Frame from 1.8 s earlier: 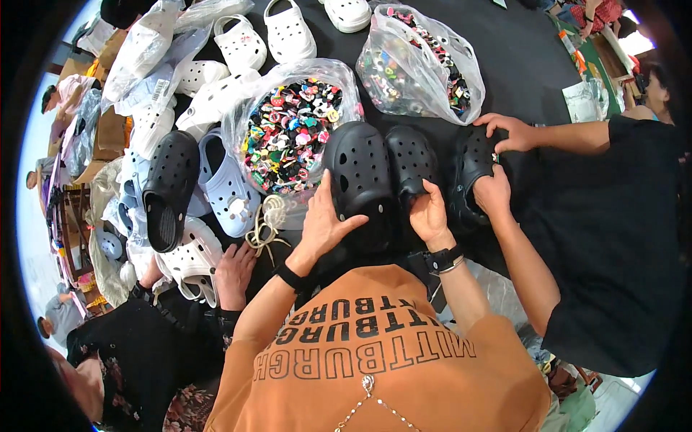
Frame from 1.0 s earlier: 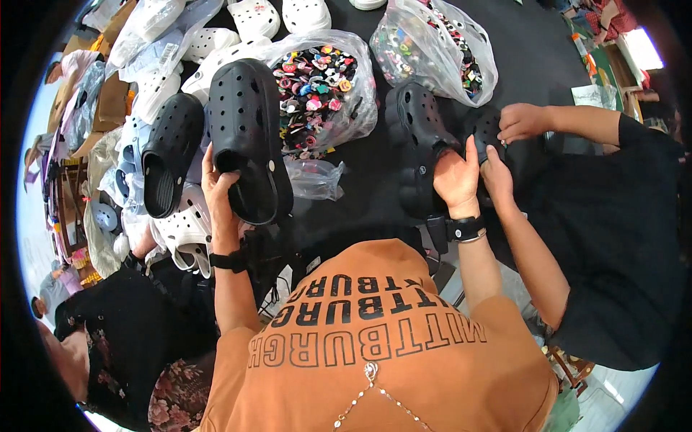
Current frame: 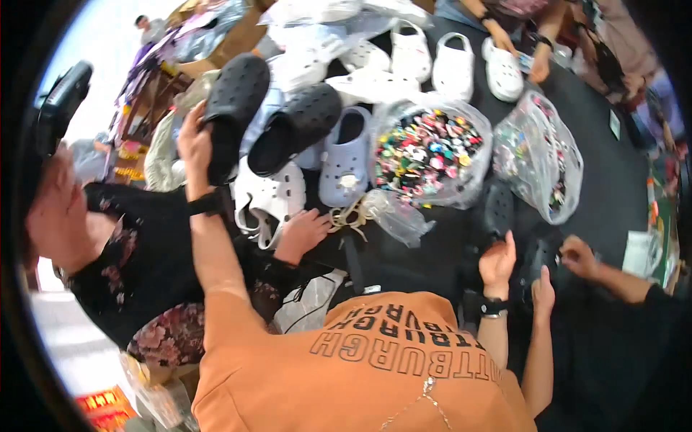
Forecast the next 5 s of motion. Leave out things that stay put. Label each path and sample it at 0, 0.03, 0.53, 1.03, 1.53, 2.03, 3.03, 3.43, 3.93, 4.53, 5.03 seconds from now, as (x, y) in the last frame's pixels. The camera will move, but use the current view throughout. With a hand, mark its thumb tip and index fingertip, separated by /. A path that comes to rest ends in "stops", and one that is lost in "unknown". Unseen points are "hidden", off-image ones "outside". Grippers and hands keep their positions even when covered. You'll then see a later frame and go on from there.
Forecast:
black clog: (231, 110) (233, 112) (251, 113) (313, 121) stops
small pink shoe charm: hidden hidden hidden hidden hidden hidden hidden (405, 148) (406, 152) (422, 158) (420, 160)
left hand: (219, 124)/(212, 95) (215, 124)/(208, 98) (225, 123)/(227, 107) (374, 149)/(386, 133) (423, 184)/(436, 172) (433, 172)/(444, 157) (404, 153)/(410, 144) (402, 152)/(409, 140) (406, 155)/(406, 146) (420, 161)/(420, 152) (419, 163)/(418, 153)
right hand: (514, 235)/(505, 229) (512, 235)/(504, 231) (493, 234)/(486, 234) (490, 232)/(479, 230) (487, 231)/(475, 228) (475, 233)/(469, 230) stops

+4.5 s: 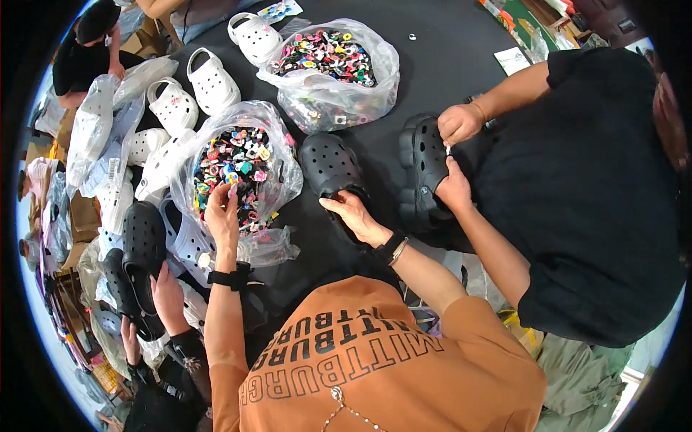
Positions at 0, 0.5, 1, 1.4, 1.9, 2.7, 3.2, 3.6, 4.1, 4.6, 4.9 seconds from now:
left hand: (233, 193)/(228, 186) (233, 195)/(227, 188) (225, 193)/(223, 191) (229, 200)/(220, 187) (244, 202)/(240, 187) (251, 201)/(249, 187) (238, 201)/(236, 189) (264, 183)/(258, 172) (258, 192)/(257, 186) (226, 194)/(223, 189) (223, 183)/(213, 174)
right hand: (323, 202)/(321, 199) (324, 201)/(322, 200) (335, 192)/(329, 188) (332, 193)/(328, 189) (324, 198)/(318, 196) (324, 198)/(319, 197) (332, 195)/(328, 190) (332, 197)/(328, 193) (345, 177)/(332, 176) (352, 171)/(335, 174) (343, 175)/(329, 181)

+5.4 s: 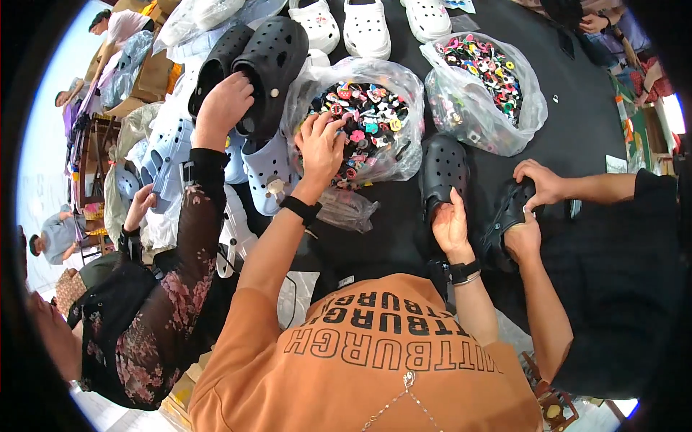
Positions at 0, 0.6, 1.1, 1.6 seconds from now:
left hand: (347, 137)/(345, 122) (359, 138)/(365, 128) (357, 130)/(360, 124) (360, 124)/(368, 125)

